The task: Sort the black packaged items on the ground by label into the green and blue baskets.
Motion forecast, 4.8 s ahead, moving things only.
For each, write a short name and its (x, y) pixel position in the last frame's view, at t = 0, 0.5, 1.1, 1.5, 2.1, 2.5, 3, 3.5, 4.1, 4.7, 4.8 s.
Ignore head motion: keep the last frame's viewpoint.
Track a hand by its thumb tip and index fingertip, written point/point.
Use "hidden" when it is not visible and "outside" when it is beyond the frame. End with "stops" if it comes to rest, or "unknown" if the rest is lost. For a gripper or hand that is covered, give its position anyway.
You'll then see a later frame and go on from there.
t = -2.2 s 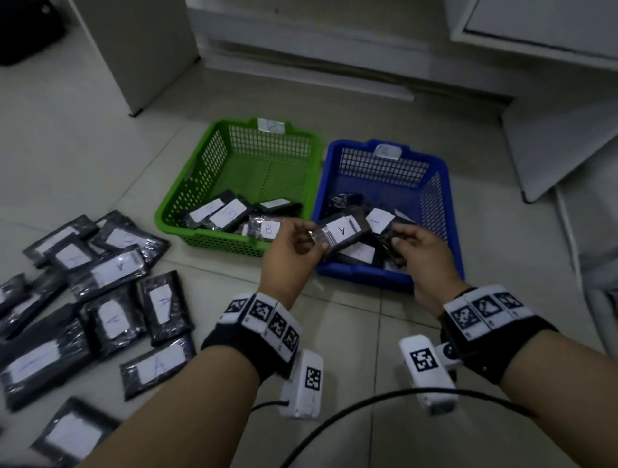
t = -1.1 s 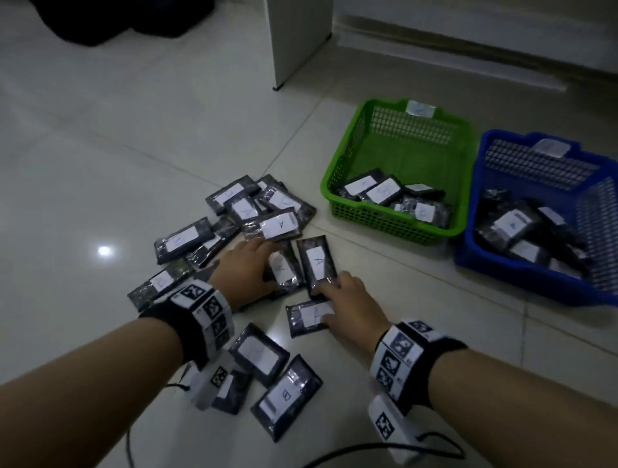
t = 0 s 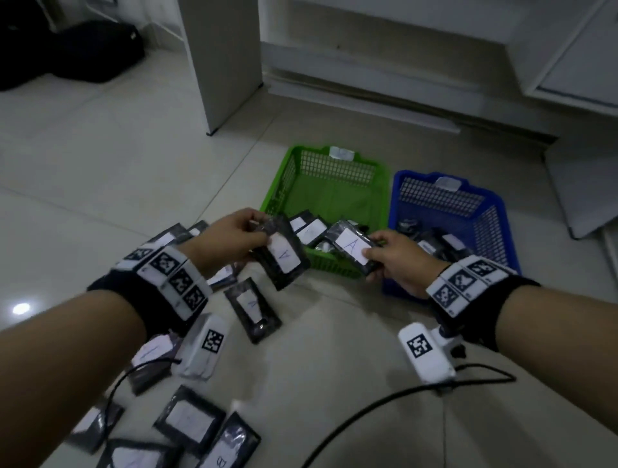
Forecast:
black packet labeled A: (282, 252) (404, 234) (420, 222) (420, 222) hidden hidden hidden hidden hidden hidden hidden
black packet labeled A: (352, 245) (450, 235) (451, 231) (451, 231) hidden hidden hidden hidden hidden hidden hidden
large black packet labeled A: (153, 355) (153, 355) (153, 355) (153, 355) (178, 339) (234, 285) (411, 234) (439, 241) stops
black packet labeled A: (252, 309) (252, 309) (252, 309) (252, 309) (237, 298) (286, 256) (460, 231) (469, 248) stops
black packet labeled B: (190, 420) (190, 420) (190, 420) (190, 420) (190, 420) (190, 420) (190, 420) (190, 420) (190, 420) (198, 402) (197, 364)
black packet labeled B with barcode: (230, 446) (230, 446) (230, 446) (230, 446) (230, 446) (230, 446) (230, 446) (230, 446) (230, 446) (228, 425) (237, 379)
left hand: (269, 238)/(272, 227) (400, 223)/(389, 213) (359, 243)/(361, 238) (189, 311)/(187, 289) (178, 310)/(172, 307) (214, 278)/(222, 268) (397, 222)/(383, 212) (434, 244)/(417, 221) (221, 334)/(231, 319) (184, 418)/(196, 389) (189, 365)/(187, 358)
right hand: (362, 252)/(363, 245) (463, 243)/(469, 237) (415, 258)/(408, 243) (264, 312)/(261, 284) (239, 307)/(243, 296) (293, 264)/(285, 261) (472, 239)/(467, 238) (476, 268)/(475, 254) (293, 361)/(278, 323) (241, 435)/(237, 411) (248, 380)/(246, 366)

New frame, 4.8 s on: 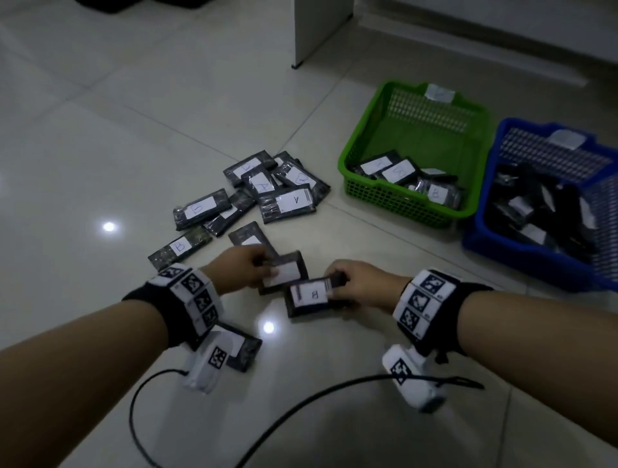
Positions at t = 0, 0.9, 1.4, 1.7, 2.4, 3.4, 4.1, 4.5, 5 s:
black packet labeled B: (282, 273) (388, 171) (381, 157) (381, 157) hidden hidden hidden hidden hidden
black packet labeled B with barcode: (314, 294) (431, 181) (433, 175) stops
black packet labeled B: (196, 295) (196, 295) (196, 295) (196, 295) (184, 302) (378, 156) stops
black packet labeled B: (251, 239) (251, 239) (251, 239) (251, 239) (256, 251) (433, 165) (423, 161) stops
black packet labeled B: (237, 347) (237, 347) (237, 347) (237, 347) (237, 347) (237, 347) (237, 347) (227, 344) (126, 273)
slim black packet labeled B: (180, 248) (180, 248) (180, 248) (180, 248) (180, 248) (180, 248) (180, 248) (180, 248) (167, 246)
left hand: (276, 271)/(274, 267) (373, 179)/(369, 165) (354, 180)/(361, 172) (248, 218)/(257, 213) (197, 309)/(181, 281) (363, 172)/(367, 157) (244, 295)/(265, 281) (217, 353)/(230, 323) (107, 278)/(107, 260)
right hand: (328, 295)/(325, 283) (452, 196)/(454, 178) (419, 206)/(407, 193) (323, 231)/(309, 228) (253, 272)/(274, 247) (438, 178)/(438, 171) (321, 225)/(309, 218) (246, 250)/(231, 250) (184, 248)/(168, 228)

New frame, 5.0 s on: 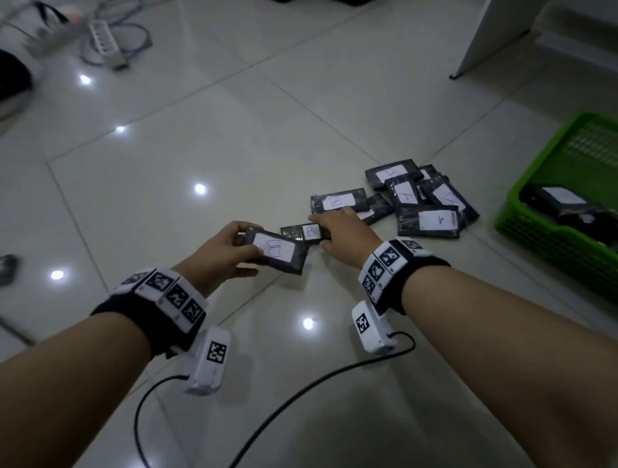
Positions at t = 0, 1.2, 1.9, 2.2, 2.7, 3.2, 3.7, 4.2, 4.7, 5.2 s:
black packet labeled B: (276, 250) (564, 163) (563, 166) (563, 166) (563, 166) hidden hidden hidden hidden hidden
slim black packet labeled B: (305, 233) (599, 174) (586, 172) (586, 172) (586, 172) hidden hidden hidden hidden hidden
black packet labeled B: (392, 174) (392, 174) (390, 180) (389, 183) (435, 141) (568, 174) (575, 174) stops
black packet labeled B: (449, 199) (449, 199) (449, 199) (441, 196) (488, 148) (606, 179) stops
black packet labeled A: (405, 193) (405, 193) (405, 193) (405, 193) (405, 193) (405, 193) (410, 199) (417, 205) (547, 179) outside
black packet labeled A with barcode: (430, 221) (430, 221) (430, 221) (430, 221) (430, 221) (430, 221) (430, 221) (432, 232) (616, 191) outside
left hand: (262, 250)/(263, 232) (553, 165)/(547, 145) (434, 152)/(440, 147) (384, 186)/(374, 174) (431, 136)/(421, 141) (570, 168)/(558, 157) (442, 179)/(453, 172) (405, 191)/(401, 190) (519, 166)/(512, 156) outside
right hand: (324, 240)/(311, 216) (614, 183)/(606, 176) (530, 162)/(521, 149) (460, 201)/(455, 195) (490, 145)/(495, 148) outside/(617, 167) (545, 177)/(536, 166) (459, 228)/(449, 221) outside outside

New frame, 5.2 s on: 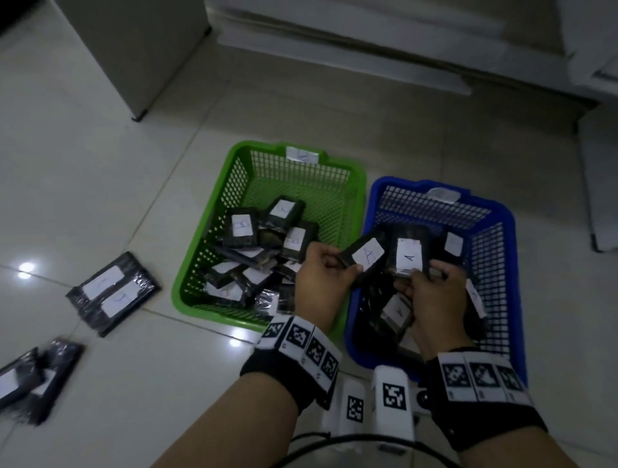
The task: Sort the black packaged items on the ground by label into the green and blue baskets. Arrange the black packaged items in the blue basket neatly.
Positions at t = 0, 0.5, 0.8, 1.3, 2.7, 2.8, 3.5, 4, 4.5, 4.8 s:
black packet labeled A: (367, 254) (395, 259) stops
black packet labeled A with barcode: (408, 253) (395, 230) stops
black packet labeled B: (101, 281) (101, 281) (101, 281) (109, 281) (236, 216) stops
black packet labeled B: (14, 380) (14, 380) (14, 380) (14, 380) (14, 380) (14, 380) (5, 369) (135, 255) (287, 238) (276, 250)
slim black packet labeled B: (46, 380) (46, 380) (46, 380) (46, 380) (46, 380) (46, 380) (54, 382) (203, 246) (323, 237) (327, 234)
left hand: (360, 265)/(339, 254) (289, 265)/(301, 259) (100, 284)/(105, 273) (110, 294)/(88, 275) (100, 318)/(102, 298) (32, 369)/(39, 336) outside (118, 283)/(105, 255) (282, 261)/(262, 232) (364, 253)/(367, 233)
right hand: (415, 269)/(430, 261) (376, 277)/(375, 259) (222, 273)/(205, 266) (123, 296)/(129, 263) (157, 302)/(143, 276) (103, 339)/(83, 306) (68, 387)/(65, 349) (206, 263)/(200, 247) (333, 261)/(343, 236) (411, 267)/(407, 247)

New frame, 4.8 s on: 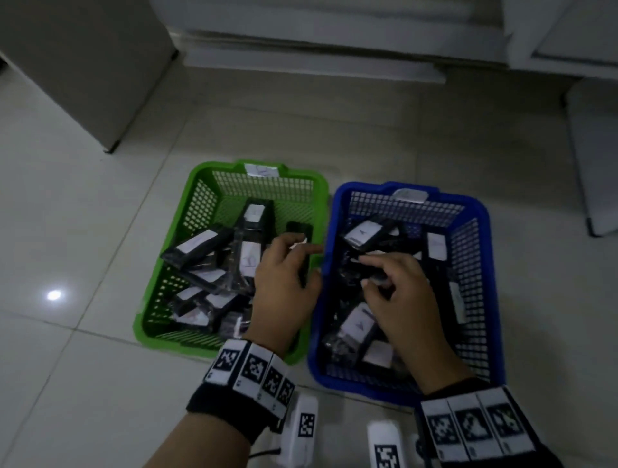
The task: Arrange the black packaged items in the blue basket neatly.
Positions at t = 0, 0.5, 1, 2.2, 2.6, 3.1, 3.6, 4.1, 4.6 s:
large black packet labeled A: (402, 304) (402, 304) (402, 304) (402, 304) (402, 304) (402, 304) (391, 354) (416, 332) (356, 252)
black packet labeled A with barcode: (365, 233) (365, 233) (365, 233) (352, 253) (371, 251) (359, 247) (369, 252) (375, 244) hidden
small black packet labeled A: (436, 246) (436, 246) (436, 246) (436, 246) (436, 246) (436, 246) (436, 246) (436, 246) (403, 273)
left hand: (317, 269)/(319, 247) (334, 271)/(339, 242) (303, 295)/(324, 252) (351, 274)/(342, 235) (357, 264)/(362, 233) (344, 289)/(370, 273) (357, 273)/(356, 234) (363, 255)/(361, 236) (346, 246)/(342, 226)
right hand: (366, 279)/(360, 259) (419, 295)/(428, 264) (393, 315)/(399, 295) (423, 296)/(414, 291) (418, 295)/(407, 292) (417, 297)/(407, 293) (394, 323)/(409, 321) (427, 292)/(430, 295) (389, 289)/(403, 262)

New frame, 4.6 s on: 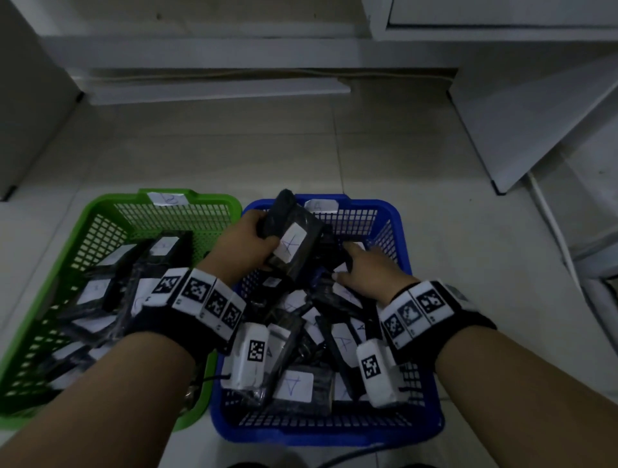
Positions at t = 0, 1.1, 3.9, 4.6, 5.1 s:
large black packet labeled A: (291, 241) (293, 247) (303, 232) stops
small black packet labeled A: (346, 259) (335, 285) (363, 243) stops
left hand: (278, 236)/(272, 219) (277, 242)/(269, 214) (345, 282)/(348, 258) (311, 264)/(317, 268) (302, 335)/(294, 295)
right hand: (333, 274)/(344, 247) (334, 308)/(343, 287) (379, 281)/(373, 281) (370, 306)/(365, 304) (336, 318)/(359, 316)

